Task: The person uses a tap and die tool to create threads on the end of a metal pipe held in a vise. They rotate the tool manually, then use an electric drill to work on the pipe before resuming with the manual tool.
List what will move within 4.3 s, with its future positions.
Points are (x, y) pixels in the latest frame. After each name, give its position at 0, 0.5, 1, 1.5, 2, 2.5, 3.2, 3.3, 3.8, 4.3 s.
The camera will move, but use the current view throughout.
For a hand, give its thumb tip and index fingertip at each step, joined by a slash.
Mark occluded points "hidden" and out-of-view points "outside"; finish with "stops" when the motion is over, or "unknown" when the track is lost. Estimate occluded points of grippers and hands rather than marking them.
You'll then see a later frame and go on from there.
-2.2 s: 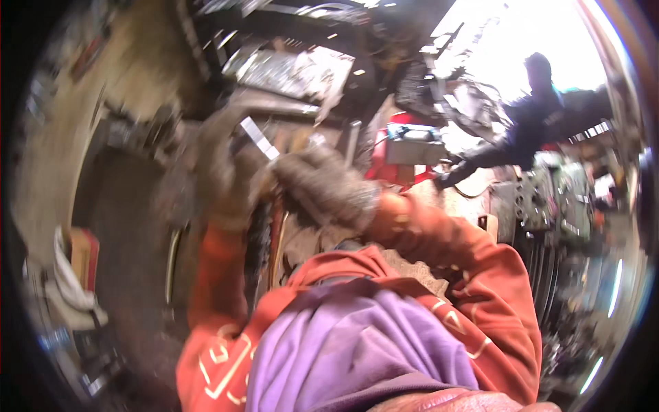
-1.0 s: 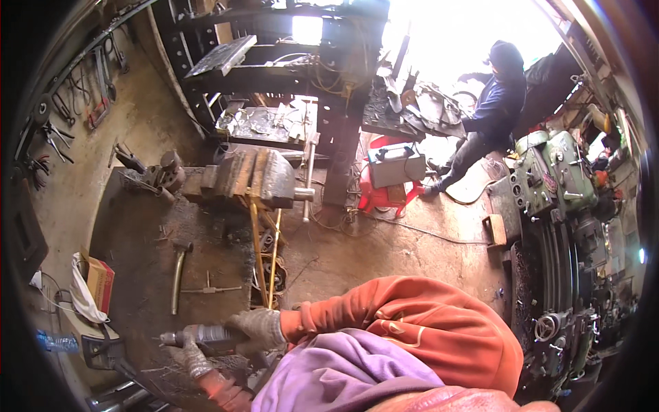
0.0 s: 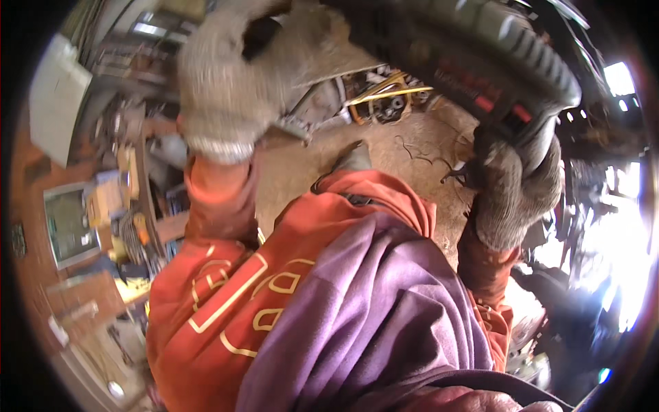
silver two-handled tap wrench: (368, 28) (368, 28) (368, 28) (368, 28) (368, 28) (368, 28) (368, 28) (368, 28) (396, 17) (522, 21)
dark gray electric drill: (463, 57) hidden hidden (572, 13) (565, 10) (461, 5) (322, 51) (323, 49) (324, 64) (338, 17)

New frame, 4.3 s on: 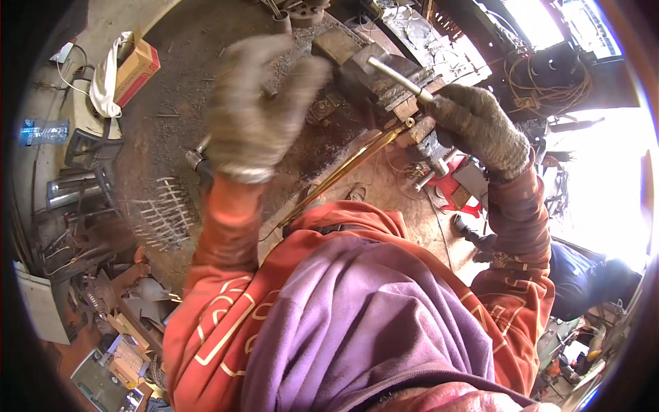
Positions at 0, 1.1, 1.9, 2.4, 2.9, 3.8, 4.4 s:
silver two-handled tap wrench: (432, 101) (412, 102) (398, 105) (399, 128) (408, 107) (427, 134) (411, 97)
left hand: (322, 68)/(289, 47) (358, 35)/(367, 20) (399, 159)/(390, 126) (393, 143)/(391, 121) (396, 71)/(393, 64) (443, 146)/(423, 113) (400, 111)/(396, 80)
right hand: (433, 104)/(433, 110) (408, 92)/(435, 65) (388, 120)/(387, 114) (412, 122)/(422, 124) (415, 110)/(425, 128) (405, 86)/(397, 58) (412, 124)/(405, 115)

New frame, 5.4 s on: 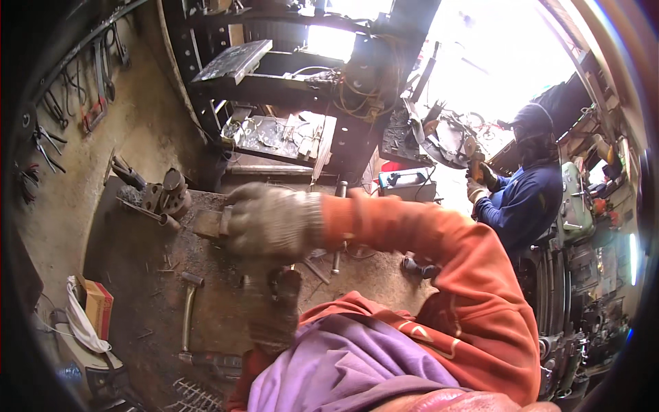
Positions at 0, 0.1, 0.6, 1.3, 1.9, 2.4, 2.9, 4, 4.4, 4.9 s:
silver two-handled tap wrench: (288, 249) (282, 254) (277, 240) (280, 244) (277, 241) (300, 252) (258, 243) (286, 232) (285, 234) (284, 237)
left hand: (277, 272)/(257, 260) (295, 280)/(273, 269) (294, 289)/(284, 264) (262, 258)/(261, 256) (268, 203)/(287, 190) (323, 264)/(291, 246) (306, 273)/(284, 247) (269, 209)/(263, 189) (293, 283)/(271, 253) (269, 262)/(247, 235)
right hand: (257, 268)/(238, 249) (254, 277)/(248, 259) (239, 261)/(245, 247) (272, 255)/(277, 252) (280, 244)/(282, 255) (242, 253)/(219, 236) (263, 241)/(262, 235) (279, 208)/(285, 198) (239, 234)/(236, 224) (254, 228)/(264, 222)

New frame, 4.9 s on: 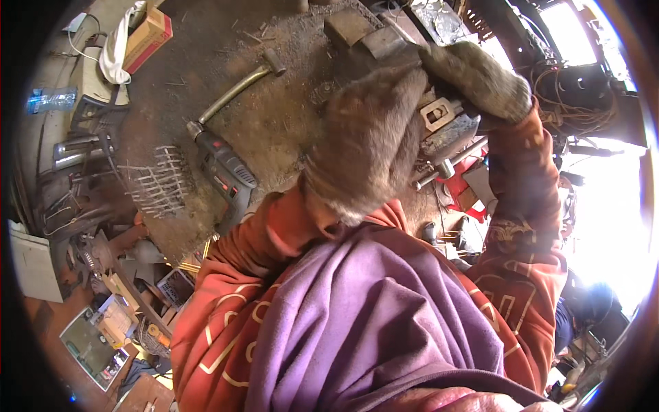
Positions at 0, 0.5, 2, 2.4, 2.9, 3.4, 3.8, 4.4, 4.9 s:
silver two-handled tap wrench: (437, 113) (441, 112) (440, 117) (444, 94) (433, 109) (438, 108) (431, 114) (420, 104) (395, 97)
left hand: (402, 118)/(416, 69) (468, 61)/(489, 50) (463, 57)/(465, 61) (467, 211)/(489, 143) (476, 43)/(479, 37) (421, 126)/(415, 72) (486, 77)/(499, 73) (449, 17)/(453, 18) (486, 94)/(475, 83)
right hand: (415, 73)/(423, 79) (432, 116)/(417, 118) (416, 136)/(413, 128) (418, 32)/outside (400, 108)/(464, 56) (412, 66)/(402, 45) (396, 102)/(445, 46) (430, 150)/(460, 70) (424, 152)/(457, 108)

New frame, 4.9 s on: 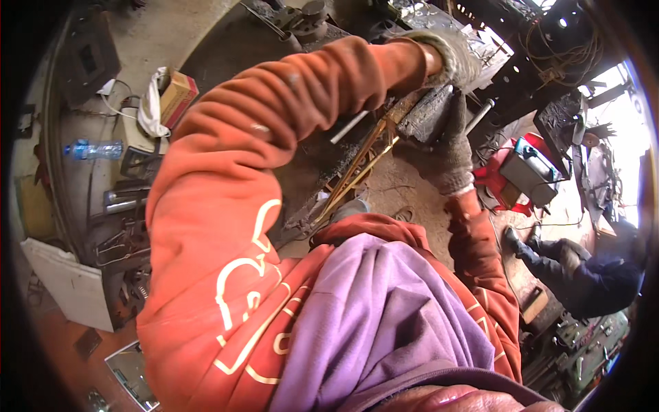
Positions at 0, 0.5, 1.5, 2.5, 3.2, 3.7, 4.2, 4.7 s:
silver two-handled tap wrench: (387, 99) (390, 89) (402, 96) (392, 97) (391, 102) (388, 92) (390, 96) (392, 90)
left hand: (464, 66)/(454, 61) (459, 170)/(461, 158) (364, 70)/(361, 46) (452, 155)/(459, 118) (412, 13)/(423, 23) (441, 182)/(452, 168) (338, 70)/(336, 49) (463, 61)/(474, 58)
right hand: (407, 133)/(437, 87) (439, 130)/(444, 103) (437, 106)/(446, 96) (442, 123)/(451, 100) (412, 142)/(458, 104) (405, 138)/(448, 95) (411, 141)/(460, 101) (406, 126)/(459, 88)

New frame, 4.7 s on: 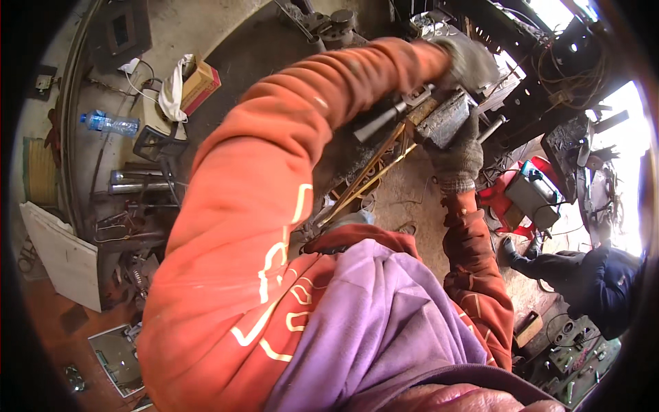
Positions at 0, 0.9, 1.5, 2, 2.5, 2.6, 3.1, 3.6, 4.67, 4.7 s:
left hand: (478, 80)/(488, 78) (451, 29)/(442, 40) (419, 201)/(421, 196) (358, 65)/(364, 58) (498, 120)/(508, 116) (480, 164)/(478, 156) (375, 109)/(366, 81) (490, 113)/(491, 112) (485, 92)/(480, 89) (493, 116)/(496, 113)

